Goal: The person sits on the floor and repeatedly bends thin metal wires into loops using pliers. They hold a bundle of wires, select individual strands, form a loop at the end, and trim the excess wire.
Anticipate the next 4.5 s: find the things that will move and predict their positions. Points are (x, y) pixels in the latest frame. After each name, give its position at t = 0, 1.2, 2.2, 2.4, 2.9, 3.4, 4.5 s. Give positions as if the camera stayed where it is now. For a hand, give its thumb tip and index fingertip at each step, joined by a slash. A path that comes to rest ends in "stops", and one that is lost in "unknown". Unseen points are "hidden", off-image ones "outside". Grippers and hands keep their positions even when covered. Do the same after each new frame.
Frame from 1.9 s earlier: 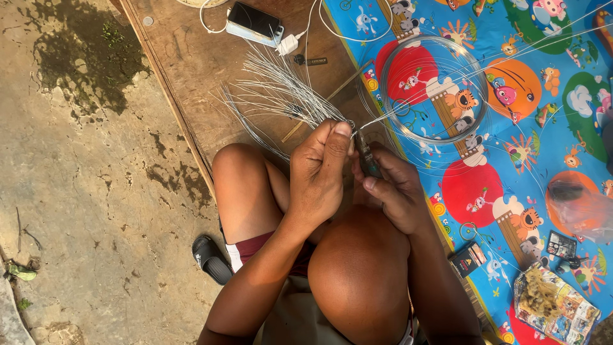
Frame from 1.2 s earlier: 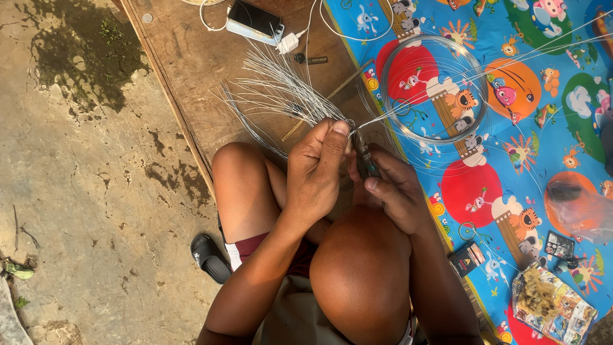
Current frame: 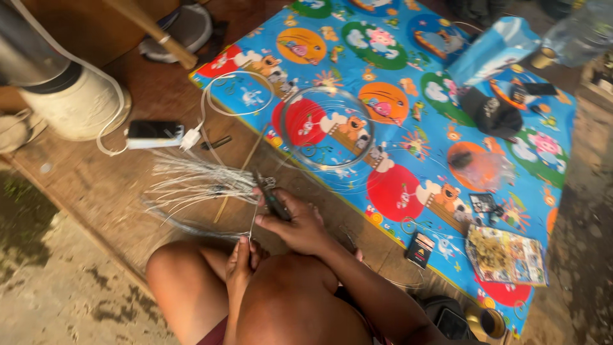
pliers with dark green handles: (272, 200) (301, 194) (298, 191) (312, 205) (381, 232) (430, 258) (446, 161)
twisted thin wire strands: (252, 224) (277, 213) (224, 233) (243, 221) hidden hidden hidden
left hand: (241, 237)/(252, 247) (272, 227)/(275, 226) (244, 230)/(245, 230) (258, 218)/(260, 220) (281, 247)/(276, 238) (295, 249)/(294, 238) (285, 247)/(284, 233)
right hand: (262, 220)/(263, 200) (296, 196)/(297, 181) (288, 200)/(286, 193) (305, 217)/(304, 212) (371, 237)/(373, 236) (434, 262)/(434, 253) (422, 163)/(429, 161)

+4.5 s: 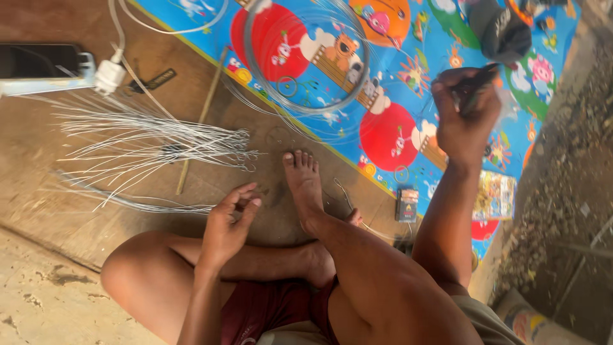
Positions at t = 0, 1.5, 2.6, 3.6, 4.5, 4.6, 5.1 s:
pliers with dark green handles: (472, 86) (208, 261) (230, 181) stops
twisted thin wire strands: hidden (185, 212) (133, 177) (170, 181) (198, 162) stops
left hand: (258, 202)/(254, 183) (180, 216)/(191, 218) (113, 197)/(131, 191) (144, 199)/(165, 196) (150, 198)/(168, 201) (149, 199)/(168, 203) (144, 202)/(165, 204)
right hand: (437, 88)/(449, 85) (227, 220)/(181, 220) (226, 210)/(212, 189) (233, 205)/(218, 186) (233, 204)/(222, 192) stops

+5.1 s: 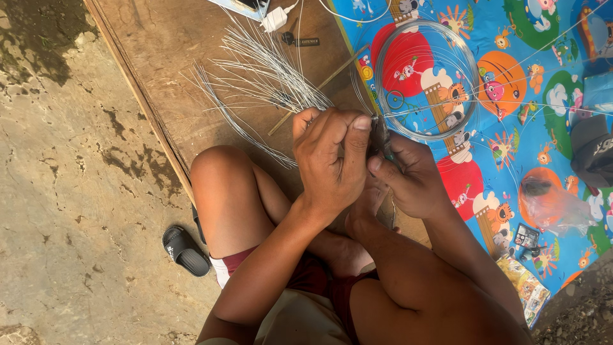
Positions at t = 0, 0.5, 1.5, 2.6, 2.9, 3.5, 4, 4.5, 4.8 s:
twisted thin wire strands: (385, 115) (380, 110) (372, 110) (362, 109) (361, 114) (359, 116) stops
left hand: (363, 116)/(364, 128) (359, 115)/(365, 126) (352, 116)/(364, 130) (341, 113)/(357, 131) (340, 119)/(357, 136) (338, 122)/(355, 141) (335, 122)/(351, 141) (339, 123)/(354, 141) (339, 126)/(354, 141)
right hand: (373, 160)/(363, 150) (372, 155)/(366, 147) (371, 150)/(368, 147) (366, 146)/(370, 124) (368, 141)/(378, 120) (370, 140)/(380, 120) (372, 138)/(383, 118) (376, 139)/(384, 122) (368, 155)/(370, 137)

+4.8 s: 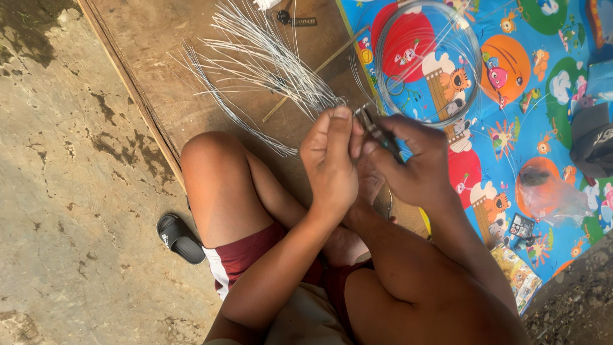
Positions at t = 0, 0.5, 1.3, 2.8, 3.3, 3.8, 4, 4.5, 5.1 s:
pliers with dark green handles: (378, 133) (378, 137) (392, 137) (363, 168) (360, 171) (358, 178) (359, 162) (355, 160) (351, 159)
twisted thin wire strands: (363, 108) (369, 114) (320, 89) (322, 107) (305, 126) (275, 125) (298, 121) (295, 107) (271, 98)
left hand: (343, 113)/(358, 130) (349, 118)/(364, 142) (311, 97)/(310, 113) (320, 126)/(338, 113) (295, 101)/(315, 95) (212, 57)/(237, 46) (267, 89)/(306, 86) (303, 118)/(328, 109) (281, 102)/(298, 86)
right hand: (372, 145)/(375, 126) (374, 155)/(367, 135) (376, 138)/(387, 119) (344, 182)/(341, 184) (338, 184)/(335, 185) (333, 185)/(331, 181) (334, 176)/(329, 178) (338, 168)/(325, 164) (339, 162)/(335, 143)

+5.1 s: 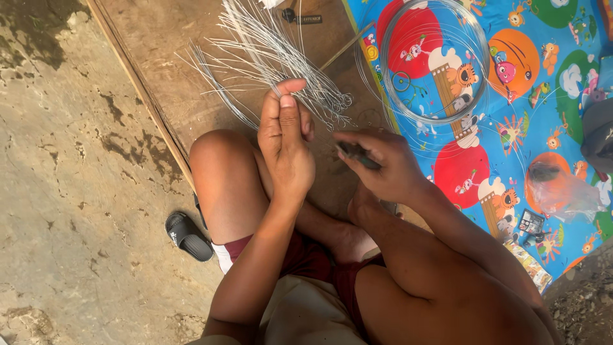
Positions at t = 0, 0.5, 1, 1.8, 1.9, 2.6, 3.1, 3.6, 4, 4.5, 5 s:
pliers with dark green handles: (356, 154) (356, 147) (349, 140) (353, 135) (352, 137) (376, 127) (372, 126) (372, 126) (370, 134) (375, 131) (376, 133)
twisted thin wire strands: (278, 92) (278, 98) (296, 122) (294, 116) (294, 119) (328, 109) (326, 112) (326, 112) (326, 108) (329, 110) (342, 128)
left hand: (288, 96)/(304, 80) (268, 82)/(281, 65) (264, 77)/(276, 58) (249, 81)/(266, 66) (248, 84)/(266, 67) (347, 110)/(359, 105) (344, 115)/(350, 126) (345, 116)/(348, 122) (342, 111)/(346, 119) (344, 113)/(347, 119) (341, 111)/(345, 125)
right hand: (345, 157)/(341, 138) (337, 155)/(330, 160) (337, 151)/(329, 160) (336, 140)/(336, 145) (335, 140)/(335, 145) (354, 129)/(350, 127) (351, 134)/(343, 137) (350, 131)/(348, 139) (350, 130)/(353, 133) (351, 132)/(350, 132) (363, 136)/(349, 139)

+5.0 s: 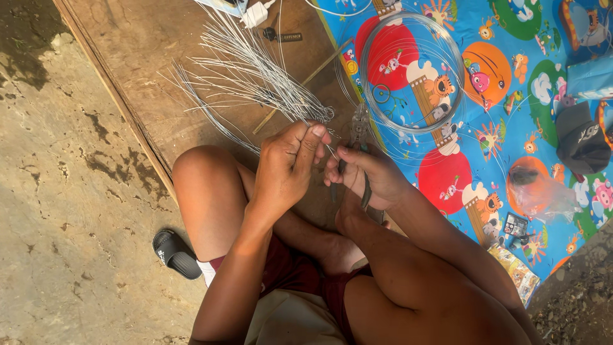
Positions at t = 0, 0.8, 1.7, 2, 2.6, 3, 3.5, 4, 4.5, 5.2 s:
pliers with dark green handles: (357, 146) (357, 153) (361, 158) (347, 160) (344, 166) (323, 183) (393, 146) (479, 147) (448, 151) (456, 147)
twisted thin wire strands: (324, 143) (313, 126) (313, 134) (304, 132) (324, 146) (243, 117) (318, 67) (421, 147) (400, 154) (402, 148)
left hand: (320, 128)/(325, 140) (321, 127)/(325, 141) (323, 143)/(324, 159) (314, 135)/(317, 151) (323, 132)/(329, 147) (200, 53)/(230, 44) (304, 95)/(316, 94) (408, 160)/(409, 148) (392, 156)/(390, 156) (394, 154)/(394, 149)
right hand: (344, 149)/(332, 153) (336, 154)/(331, 155) (334, 169)/(328, 164) (327, 162)/(322, 157) (336, 159)/(334, 149) (311, 188)/(310, 185) (375, 148)/(366, 137) (443, 150)/(431, 146) (419, 157)/(410, 154) (420, 150)/(412, 152)

